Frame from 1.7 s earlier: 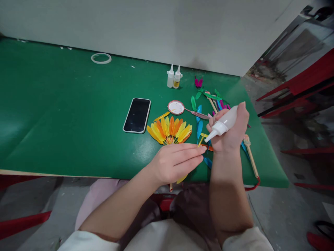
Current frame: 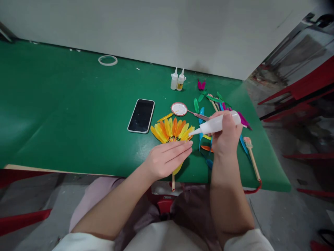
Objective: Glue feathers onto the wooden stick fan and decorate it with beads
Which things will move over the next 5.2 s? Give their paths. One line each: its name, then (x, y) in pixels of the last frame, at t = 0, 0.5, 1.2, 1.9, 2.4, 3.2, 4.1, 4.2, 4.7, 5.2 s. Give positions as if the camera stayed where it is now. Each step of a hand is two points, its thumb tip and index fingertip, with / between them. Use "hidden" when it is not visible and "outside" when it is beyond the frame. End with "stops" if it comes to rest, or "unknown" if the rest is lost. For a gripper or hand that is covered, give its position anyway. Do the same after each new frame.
large white glue bottle: (217, 124) (227, 136) (221, 134) (215, 114) (201, 123) (201, 126) (203, 116) (205, 111) (198, 121) (199, 122)
yellow feather: (178, 168) (179, 168) (179, 168) (143, 141) (148, 131) (156, 136) stops
left hand: (183, 157)/(193, 152) (184, 157)/(194, 153) (182, 158)/(194, 152) (154, 134)/(155, 123) (158, 133)/(158, 130) (159, 136)/(160, 133) stops
right hand: (229, 112)/(213, 119) (226, 128)/(220, 125) (206, 131)/(210, 129) (217, 111)/(218, 112) (198, 128)/(203, 123) (201, 131)/(199, 120) (200, 121)/(202, 112) (201, 117)/(205, 108) (199, 126)/(197, 118) (200, 127)/(198, 116)

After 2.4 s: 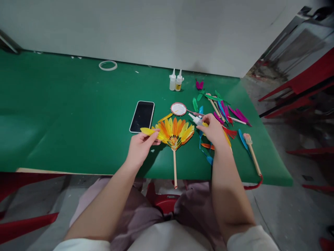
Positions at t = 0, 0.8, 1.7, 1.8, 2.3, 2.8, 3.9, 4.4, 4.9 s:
large white glue bottle: (200, 121) (201, 125) (202, 115) (203, 110) (197, 120) (199, 121) stops
yellow feather: (149, 132) (157, 136) (158, 135) (158, 135) (158, 137) (159, 137) (156, 140) stops
left hand: (159, 133)/(159, 130) (160, 135)/(160, 133) (159, 135)/(161, 133) (159, 135)/(160, 133) (160, 135)/(162, 134) (160, 136)/(161, 133) (156, 138)/(153, 128) (157, 139)/(154, 128) (159, 138)/(153, 125)
right hand: (198, 127)/(202, 122) (201, 129)/(199, 119) (199, 119)/(201, 111) (199, 115)/(203, 107) (198, 124)/(196, 117) (200, 126)/(198, 115) (186, 152)/(176, 148) (183, 152)/(174, 149) (179, 154)/(171, 153)

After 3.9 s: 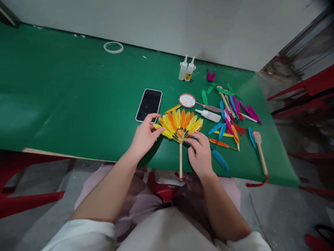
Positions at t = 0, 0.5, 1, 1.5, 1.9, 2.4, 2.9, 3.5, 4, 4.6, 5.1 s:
right hand: (194, 146)/(184, 140) (190, 145)/(181, 141) (186, 147)/(177, 145) (186, 147)/(177, 145) (180, 154)/(179, 149) (180, 153)/(180, 144) (180, 153)/(180, 144) (180, 153)/(180, 144) (180, 153)/(180, 143) (180, 153)/(180, 143) (184, 152)/(181, 142)

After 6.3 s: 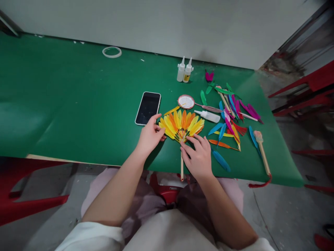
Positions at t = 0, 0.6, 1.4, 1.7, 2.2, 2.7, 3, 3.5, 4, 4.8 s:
left hand: (165, 129)/(162, 115) (164, 129)/(162, 115) (165, 128)/(162, 116) (165, 129)/(162, 115) (165, 128)/(162, 115) (163, 126)/(159, 112) (157, 121)/(152, 107) (164, 125)/(159, 111) (168, 125)/(162, 111) (169, 125)/(164, 111)
right hand: (184, 149)/(180, 144) (182, 147)/(180, 145) (186, 146)/(182, 141) (182, 143)/(180, 141) (182, 142)/(181, 143) (182, 142)/(181, 144) (182, 142)/(182, 143) (183, 144)/(182, 143) (184, 149)/(182, 144) (183, 148)/(180, 144)

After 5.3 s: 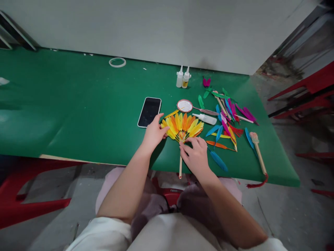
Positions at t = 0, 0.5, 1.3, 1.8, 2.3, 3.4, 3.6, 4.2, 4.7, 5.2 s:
yellow feather: (169, 132) (169, 131) (170, 130) (164, 113) (152, 106) (163, 118) stops
yellow and orange feather fan with wooden handle: (182, 131) (182, 131) (182, 132) (185, 116) (175, 106) (182, 114) stops
left hand: (169, 128)/(164, 114) (169, 128)/(164, 115) (170, 124)/(161, 112) (184, 138)/(186, 133) (178, 124)/(171, 113) (176, 121)/(174, 125) (178, 122)/(176, 125) (178, 123)/(177, 126) (172, 119)/(174, 126) (171, 119)/(173, 125)
right hand: (182, 146)/(179, 145) (182, 147)/(179, 146) (181, 152)/(184, 159) (184, 143)/(184, 150) (180, 125)/(181, 121) (185, 128)/(183, 133) (184, 127)/(185, 132) (184, 128)/(185, 135) (185, 127)/(184, 132) (184, 128)/(182, 131)

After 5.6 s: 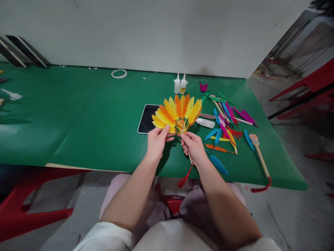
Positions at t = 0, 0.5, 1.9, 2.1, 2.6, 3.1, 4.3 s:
left hand: (170, 125)/(171, 127) (170, 125)/(171, 128) (171, 125)/(171, 129) (171, 125)/(171, 128) (170, 125)/(171, 128) (183, 132)/(184, 133) (173, 127)/(172, 129)

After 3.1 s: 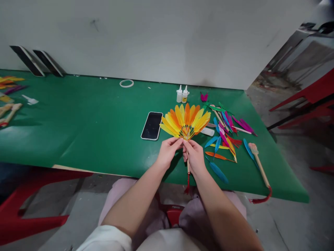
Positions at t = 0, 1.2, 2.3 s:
left hand: (184, 139)/(185, 140) (174, 134)/(173, 136) (174, 134)/(173, 136)
right hand: (184, 140)/(186, 148) (180, 141)/(178, 144) (181, 141)/(179, 145)

